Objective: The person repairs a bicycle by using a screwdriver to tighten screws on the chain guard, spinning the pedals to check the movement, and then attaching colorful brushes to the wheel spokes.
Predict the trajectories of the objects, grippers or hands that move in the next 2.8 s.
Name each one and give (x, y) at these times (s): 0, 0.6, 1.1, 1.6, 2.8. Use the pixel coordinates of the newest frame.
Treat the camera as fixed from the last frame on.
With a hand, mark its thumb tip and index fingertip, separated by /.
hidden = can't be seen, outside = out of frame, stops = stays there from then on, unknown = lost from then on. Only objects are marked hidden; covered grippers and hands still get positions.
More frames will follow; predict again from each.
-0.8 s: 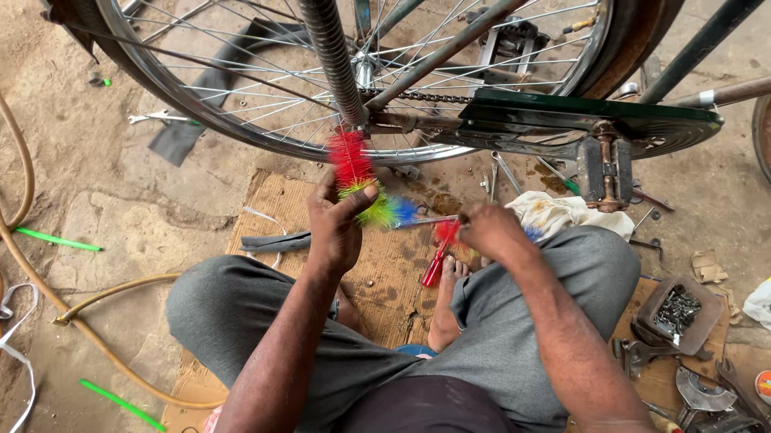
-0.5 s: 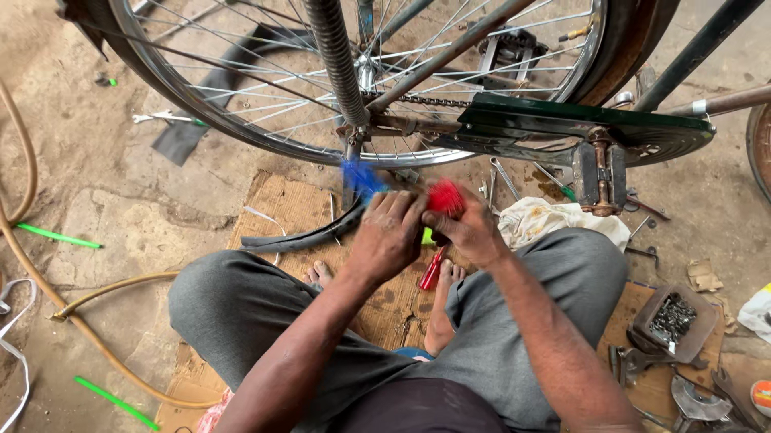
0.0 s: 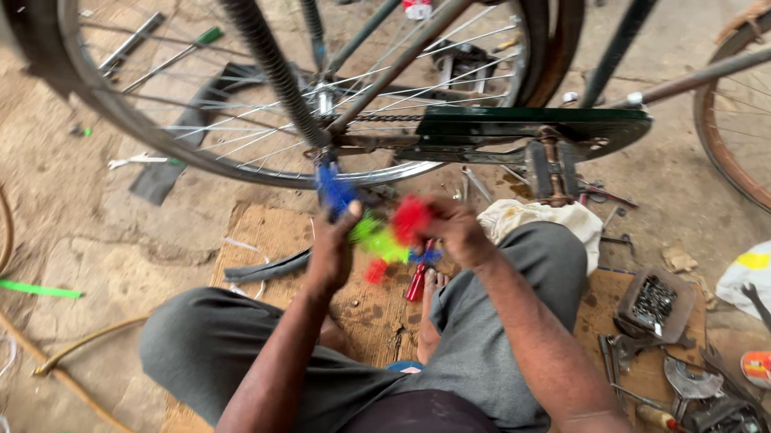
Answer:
red, green and blue bristle brush: (373, 231) (409, 227) (405, 206) (419, 123) (372, 60)
left hand: (358, 205)/(361, 191) (394, 218)/(388, 196) (368, 197)/(367, 173) (350, 171)/(339, 158) (343, 110)/(349, 127)
right hand: (425, 213)/(415, 210) (422, 207)/(421, 202) (436, 199)/(430, 185) (444, 138)/(448, 118) (398, 75)/(389, 57)

